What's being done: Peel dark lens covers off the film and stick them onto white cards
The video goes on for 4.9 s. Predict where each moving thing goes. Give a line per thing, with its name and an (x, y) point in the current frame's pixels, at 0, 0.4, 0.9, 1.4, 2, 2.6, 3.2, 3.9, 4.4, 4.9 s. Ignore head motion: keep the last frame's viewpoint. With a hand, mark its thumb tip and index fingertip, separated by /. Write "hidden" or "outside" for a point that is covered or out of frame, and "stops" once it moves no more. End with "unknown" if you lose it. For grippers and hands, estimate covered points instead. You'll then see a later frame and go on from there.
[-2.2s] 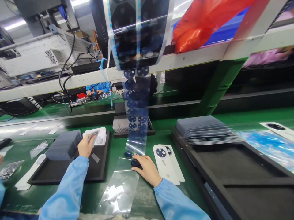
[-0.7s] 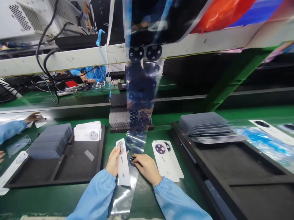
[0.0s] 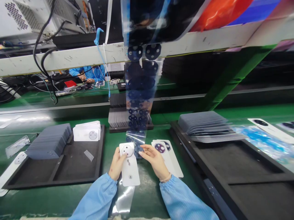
white phone-back card: (130, 164) (135, 171) (137, 171) (137, 172) (136, 172) (137, 175) (136, 173) (135, 165) (164, 157) (166, 154)
dark round lens cover: (138, 152) (135, 157) (136, 157) (136, 156) (136, 157) (137, 159) (135, 158) (132, 150) (163, 142) (163, 142)
left hand: (130, 152)/(126, 148) (138, 161)/(135, 151) (138, 161)/(135, 151) (138, 161)/(135, 151) (137, 161)/(135, 152) (141, 161)/(136, 154) (132, 153)/(133, 153) (130, 149)/(132, 148) (96, 141)/(93, 129) (89, 134)/(86, 135)
right hand: (140, 152)/(142, 147) (136, 154)/(139, 153) (136, 153)/(139, 152) (137, 153)/(139, 152) (136, 153)/(139, 153) (134, 153)/(137, 150) (132, 155)/(136, 151) (136, 154)/(136, 147) (157, 145)/(159, 137) (134, 153)/(133, 144)

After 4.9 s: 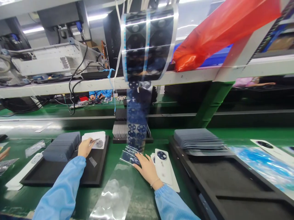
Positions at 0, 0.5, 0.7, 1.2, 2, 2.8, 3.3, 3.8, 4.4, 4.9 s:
white phone-back card: (95, 141) (120, 163) (127, 169) (136, 173) (136, 173) (136, 173) (136, 173) (136, 173) (134, 176) (132, 173)
left hand: (96, 141)/(93, 142) (121, 148)/(121, 150) (126, 152)/(127, 156) (134, 163)/(134, 157) (135, 165)/(136, 156) (136, 165)/(135, 156) (136, 166)/(135, 157) (134, 161)/(136, 156) (137, 165)/(136, 159) (129, 157)/(132, 157)
right hand: (134, 163)/(134, 155) (133, 162)/(132, 163) (138, 158)/(141, 159) (134, 158)/(137, 161) (134, 159)/(137, 162) (134, 159)/(137, 162) (134, 158)/(137, 162) (134, 159)/(137, 162) (133, 158)/(136, 160) (129, 163)/(132, 157)

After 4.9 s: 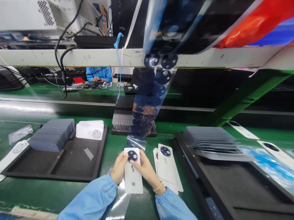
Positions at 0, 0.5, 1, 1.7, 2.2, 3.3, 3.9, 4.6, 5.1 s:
white phone-back card: (133, 171) (139, 175) (164, 162) (169, 164) stops
white phone-back card: (90, 131) (90, 131) (90, 131) (90, 131) (90, 133) (138, 166) (135, 164) (134, 166) (134, 167)
dark round lens cover: (132, 156) (137, 158) (161, 149) (166, 151) stops
dark round lens cover: (126, 150) (126, 150) (126, 150) (126, 150) (126, 151) (138, 150) (137, 152) stops
left hand: (130, 153)/(133, 152) (135, 158)/(137, 153) (108, 137)/(107, 128) (90, 138)/(90, 127) (92, 138)/(91, 129) (132, 149)/(133, 149) (130, 152)/(133, 147) stops
right hand: (131, 159)/(133, 152) (138, 153)/(138, 155) (162, 152)/(163, 145) (124, 152)/(125, 143) (123, 152)/(124, 151) (136, 147)/(136, 145) (135, 150)/(140, 141) stops

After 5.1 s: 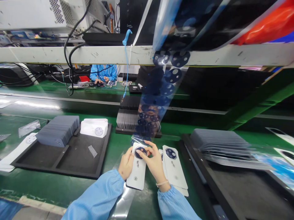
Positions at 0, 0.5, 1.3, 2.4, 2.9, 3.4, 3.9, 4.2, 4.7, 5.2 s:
white phone-back card: (137, 166) (137, 167) (137, 166) (137, 167) (134, 165) (142, 169) (142, 168) (142, 167) (139, 154) (170, 167)
dark round lens cover: (141, 153) (141, 152) (141, 153) (141, 154) (136, 150) (143, 153) (143, 153) (143, 152) (141, 147) (168, 154)
left hand: (134, 152)/(138, 147) (134, 153)/(137, 147) (135, 153)/(138, 148) (139, 156)/(137, 153) (133, 148)/(132, 149) (142, 157)/(139, 151) (142, 156)/(138, 151) (142, 156)/(138, 150) (137, 148)/(139, 150) (103, 135)/(102, 123)
right hand: (138, 150)/(144, 142) (138, 150)/(144, 143) (139, 150)/(144, 143) (138, 150)/(141, 147) (137, 153)/(139, 142) (142, 147)/(144, 145) (141, 147)/(143, 145) (143, 144)/(143, 146) (137, 163)/(142, 143) (155, 155)/(161, 145)

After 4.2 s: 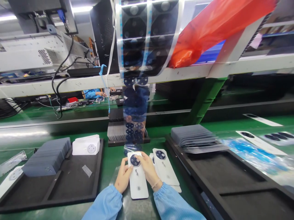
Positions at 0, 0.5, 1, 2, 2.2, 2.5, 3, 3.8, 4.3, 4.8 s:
white phone-back card: (137, 175) (133, 163) (163, 169) (167, 170) stops
dark round lens cover: (135, 160) (133, 155) (158, 157) (163, 158) stops
clear film strip with dark lens covers: (135, 119) (135, 119) (135, 119) (133, 134) (135, 137) (129, 140) (123, 141) (129, 134) (134, 140) (130, 140)
left hand: (135, 164)/(132, 160) (129, 157)/(132, 159) (97, 152)/(95, 140) (119, 181)/(114, 164) (120, 196)/(118, 175) outside unknown
right hand: (134, 153)/(135, 154) (132, 173)/(134, 152) (148, 161)/(152, 150) (131, 191)/(131, 175) (137, 196)/(136, 179) (132, 208)/(128, 188) (127, 214)/(126, 192) (137, 123)/(139, 125) (139, 143)/(143, 148) (131, 164)/(130, 155)

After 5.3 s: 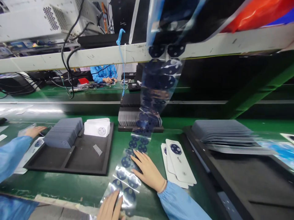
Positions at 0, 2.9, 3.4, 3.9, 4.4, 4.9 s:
left hand: (117, 209)/(123, 194) (131, 195)/(135, 177) (131, 194)/(132, 173) (90, 161)/(94, 155) (99, 137)/(98, 128) (97, 126)/(95, 124)

